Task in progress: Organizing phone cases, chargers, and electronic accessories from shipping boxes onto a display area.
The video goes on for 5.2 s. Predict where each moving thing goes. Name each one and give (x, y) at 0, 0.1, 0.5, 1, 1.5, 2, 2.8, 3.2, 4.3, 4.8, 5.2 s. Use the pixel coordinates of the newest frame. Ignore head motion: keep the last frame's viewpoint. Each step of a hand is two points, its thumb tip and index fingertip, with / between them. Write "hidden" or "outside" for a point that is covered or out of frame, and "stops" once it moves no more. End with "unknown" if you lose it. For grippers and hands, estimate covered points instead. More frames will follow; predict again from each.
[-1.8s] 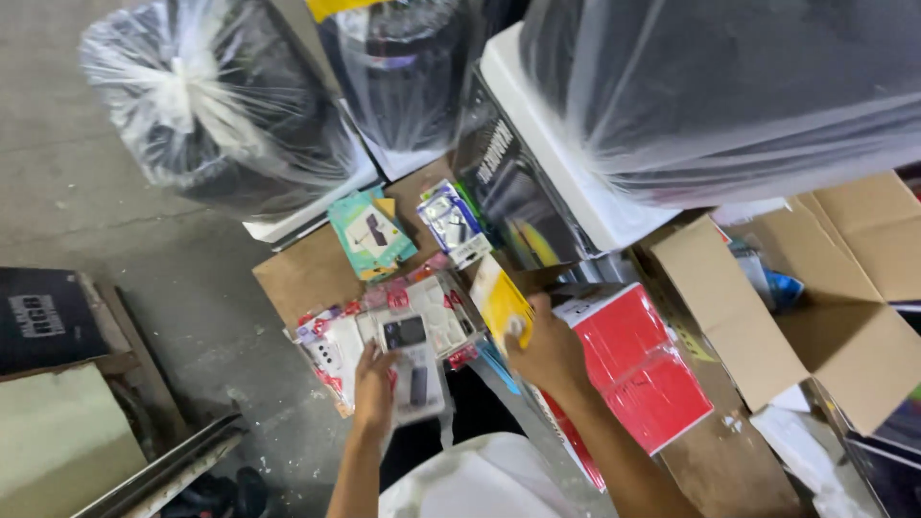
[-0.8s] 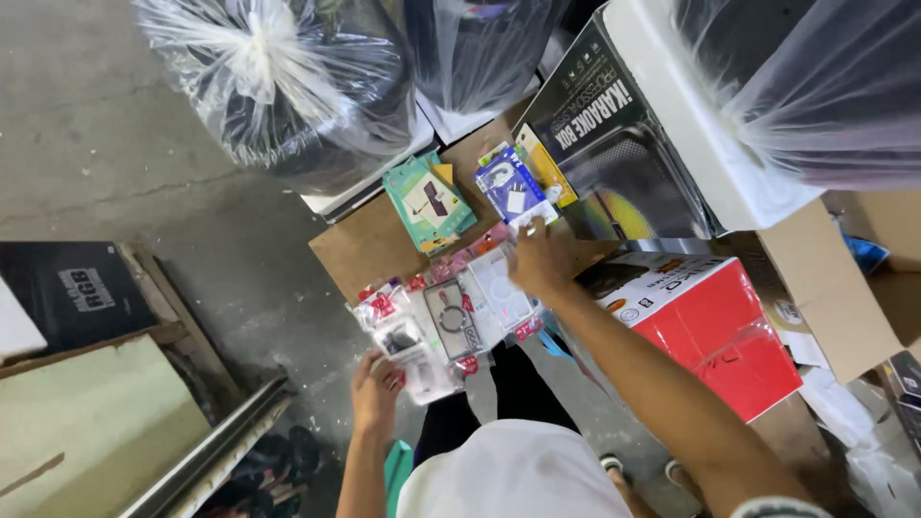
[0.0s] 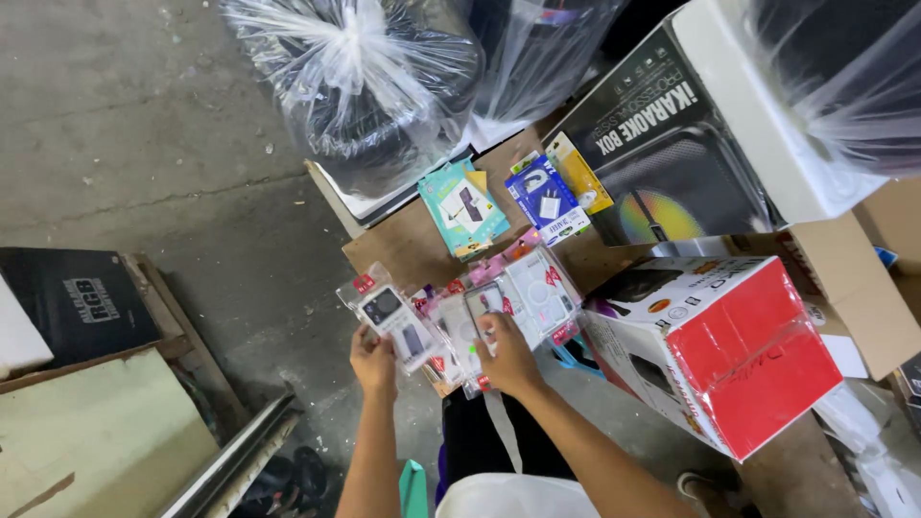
packaged phone case with red tag and phone picture: (393, 321) (385, 306) (375, 265) (379, 247) (388, 247) (389, 253) (382, 248) stops
stack of teal packages: (463, 207) (463, 207) (463, 207) (456, 201) (437, 203) stops
left hand: (389, 336)/(375, 325) (382, 321)/(367, 312) (372, 275)/(355, 272) (400, 261)/(362, 247) (403, 267)/(374, 244) (399, 291)/(374, 271) (651, 415)/(651, 404) (742, 400)/(744, 394) (848, 310)/(850, 306) outside outside
right hand: (476, 347)/(480, 322) (485, 340)/(490, 319) (509, 345)/(513, 329) (463, 221)/(491, 183) (429, 233)/(475, 181) (467, 234)/(508, 190) (769, 443)/(757, 436) (832, 447)/(820, 439) (881, 252)/(875, 246) (756, 233)/(743, 240) (750, 247)/(733, 253)

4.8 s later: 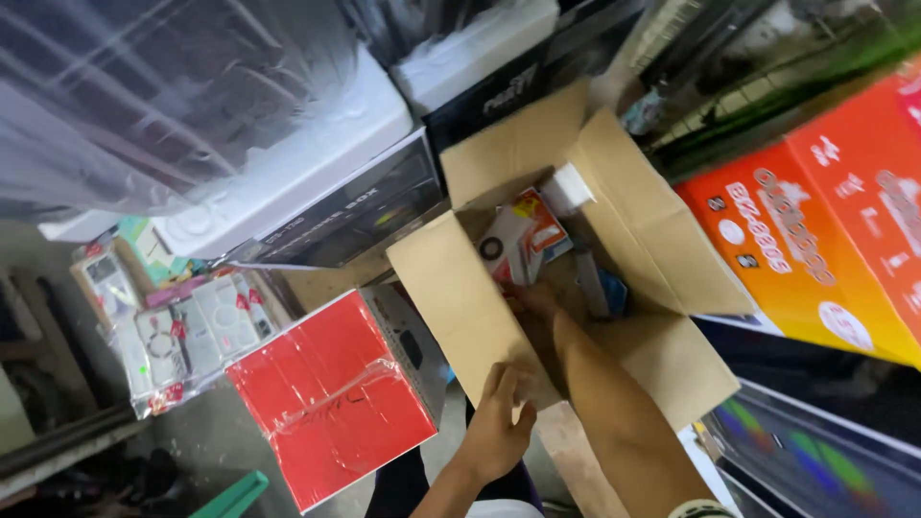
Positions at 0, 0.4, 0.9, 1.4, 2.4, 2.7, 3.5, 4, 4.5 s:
red and white itel packet: hidden (520, 270) (530, 302) (539, 356) (500, 350) (508, 327) (437, 385) (351, 398) (263, 428)
black patterned phone case with green header: hidden hidden (569, 308) (584, 383) (609, 391) (634, 384) (588, 418) (528, 362) (396, 440)
black-ring phone case with orange header: hidden hidden (552, 329) (546, 416) (542, 377) (542, 360) (478, 396) (396, 383) (306, 417)
orange packet with white border: hidden hidden (522, 256) (536, 288) (516, 290) (521, 308) (536, 365) hidden hidden
left hand: (530, 408)/(531, 379) (543, 416)/(540, 389) (498, 427)/(504, 402) (500, 409)/(497, 380) (514, 365)/(509, 328) (523, 343)/(523, 329) (446, 400)/(450, 367) (364, 411)/(359, 374) (265, 444)/(270, 412)
right hand: (517, 280)/(521, 284) (521, 294)/(518, 297) (539, 338)/(560, 309) (546, 415)/(575, 361) (617, 403)/(619, 368) (638, 399)/(641, 377) (630, 422)/(584, 378) (550, 398)/(550, 347) (403, 492)/(420, 420)

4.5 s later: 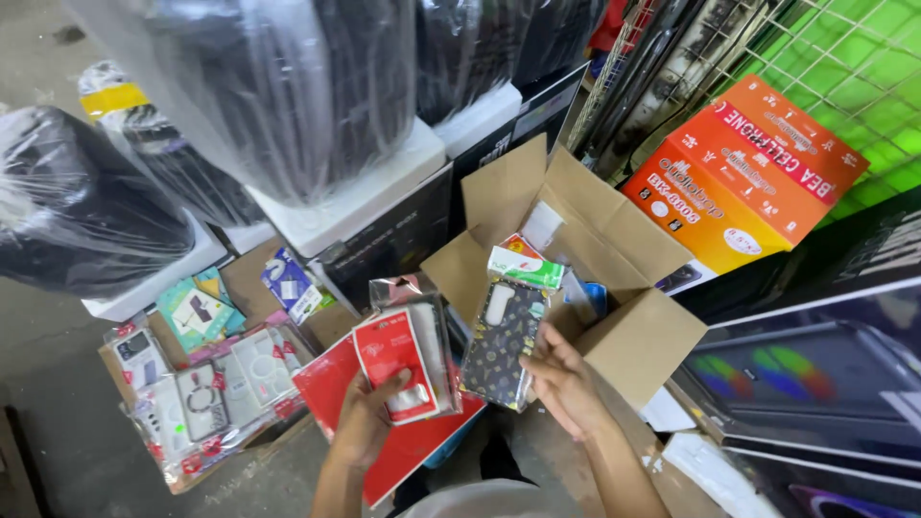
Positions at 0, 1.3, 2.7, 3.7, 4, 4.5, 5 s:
red and white itel packet: (394, 366) (393, 484) (184, 517) outside (198, 515) (259, 473) (216, 456)
black patterned phone case with green header: (508, 331) (462, 421) (310, 387) (289, 373) (302, 368) stops
black-ring phone case with orange header: (427, 350) hidden (165, 463) (167, 505) (181, 482) (300, 389) (282, 393)
left hand: (400, 374)/(396, 355) (397, 498)/(399, 467) (145, 491)/(170, 485) (163, 509)/(176, 510) (160, 496)/outside (250, 465)/(263, 471) (208, 446)/(215, 453)
right hand: (523, 363)/(520, 316) (465, 446)/(470, 419) (302, 387)/(311, 376) (280, 395)/(295, 366) (231, 407)/(225, 422) (307, 379)/(308, 379) (283, 388)/(293, 363)

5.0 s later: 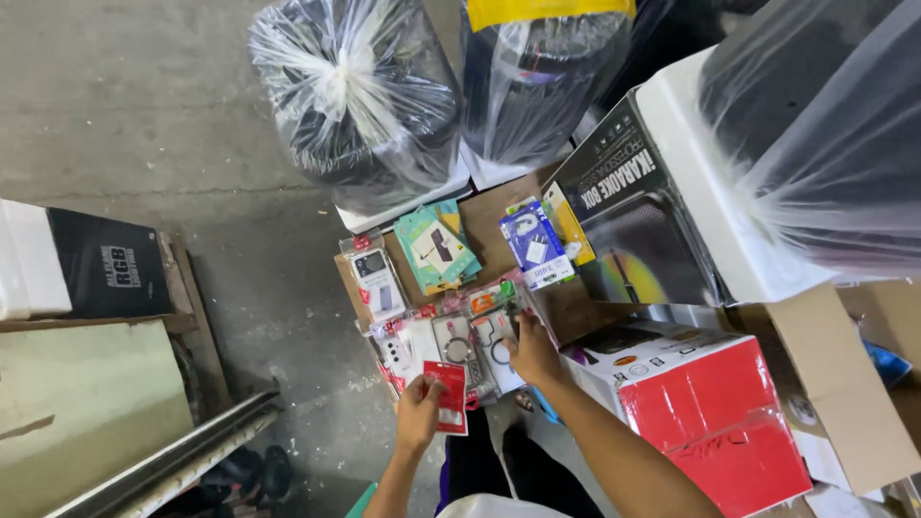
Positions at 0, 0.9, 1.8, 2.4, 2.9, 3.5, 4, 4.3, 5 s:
red and white itel packet: (445, 397) (625, 453) (644, 445) (540, 282) (548, 205) (514, 216) (512, 200) stops
left hand: (437, 384)/(441, 393) (594, 466)/(598, 443) (619, 462)/(617, 448) (529, 313)/(502, 287) (527, 273)/(516, 257) (501, 227)/(497, 210) (503, 221)/(494, 195) (513, 251)/(510, 238) (729, 422)/(728, 410)
right hand: (504, 343)/(516, 319) (654, 466)/(646, 439) (685, 462)/(660, 445) (550, 296)/(553, 293) (558, 235)/(562, 213) (541, 260)/(551, 245) (624, 321)/(622, 312) (655, 322)/(652, 314) (844, 433)/(859, 420)

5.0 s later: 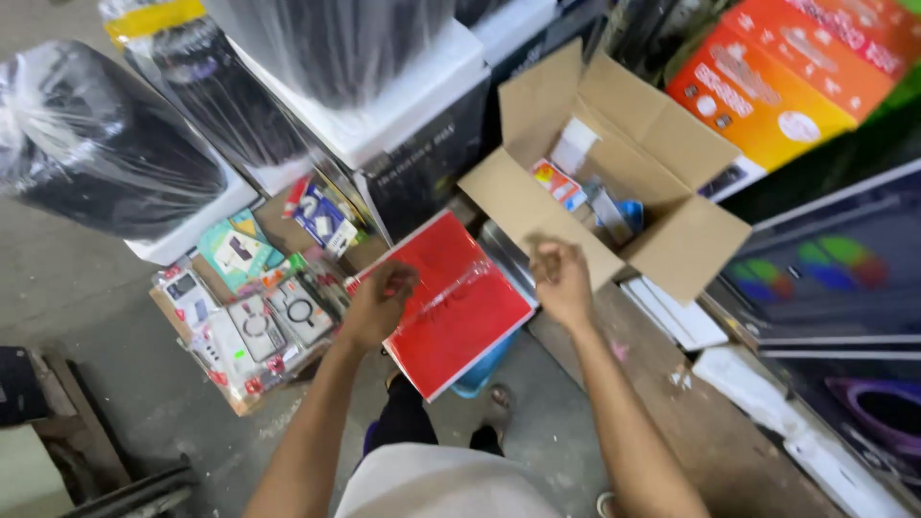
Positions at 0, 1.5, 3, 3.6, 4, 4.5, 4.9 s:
clear ring phone case with yellow tag: hidden (585, 141) (630, 197) (629, 222) (512, 285) (472, 346) (489, 342)
left hand: (408, 286)/(411, 277) (583, 213)/(587, 204) (607, 197)/(615, 189) (608, 245)/(595, 239) (504, 303)/(496, 293) (462, 337)/(454, 320) (452, 349)/(442, 323)
right hand: (535, 267)/(541, 251) (598, 226)/(600, 224) (595, 223)/(595, 216) (621, 223)/(626, 232) (534, 277)/(522, 282) (485, 338)/(483, 337) (527, 331)/(525, 315)

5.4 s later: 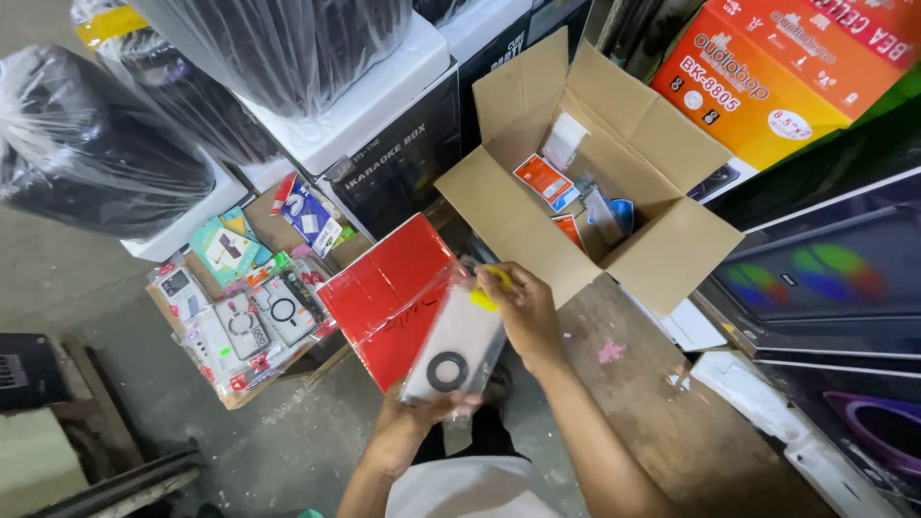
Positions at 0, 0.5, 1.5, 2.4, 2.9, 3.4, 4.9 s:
clear ring phone case with yellow tag: (459, 342) (393, 310) (259, 344) (243, 328) stops
orange packet with white border: (568, 232) (568, 232) (568, 232) (568, 232) (568, 232) (568, 232) (567, 256)
left hand: (458, 401)/(458, 375) (379, 355)/(381, 337) (264, 370)/(255, 370) (299, 287)/(301, 280) (436, 336)/(436, 327) (405, 347)/(409, 339) (592, 235)/(589, 222)
right hand: (485, 279)/(480, 276) (411, 309)/(413, 295) (273, 350)/(275, 325) (408, 247)/(400, 240) (543, 257)/(566, 228) (547, 266)/(566, 234) (574, 253)/(581, 251)

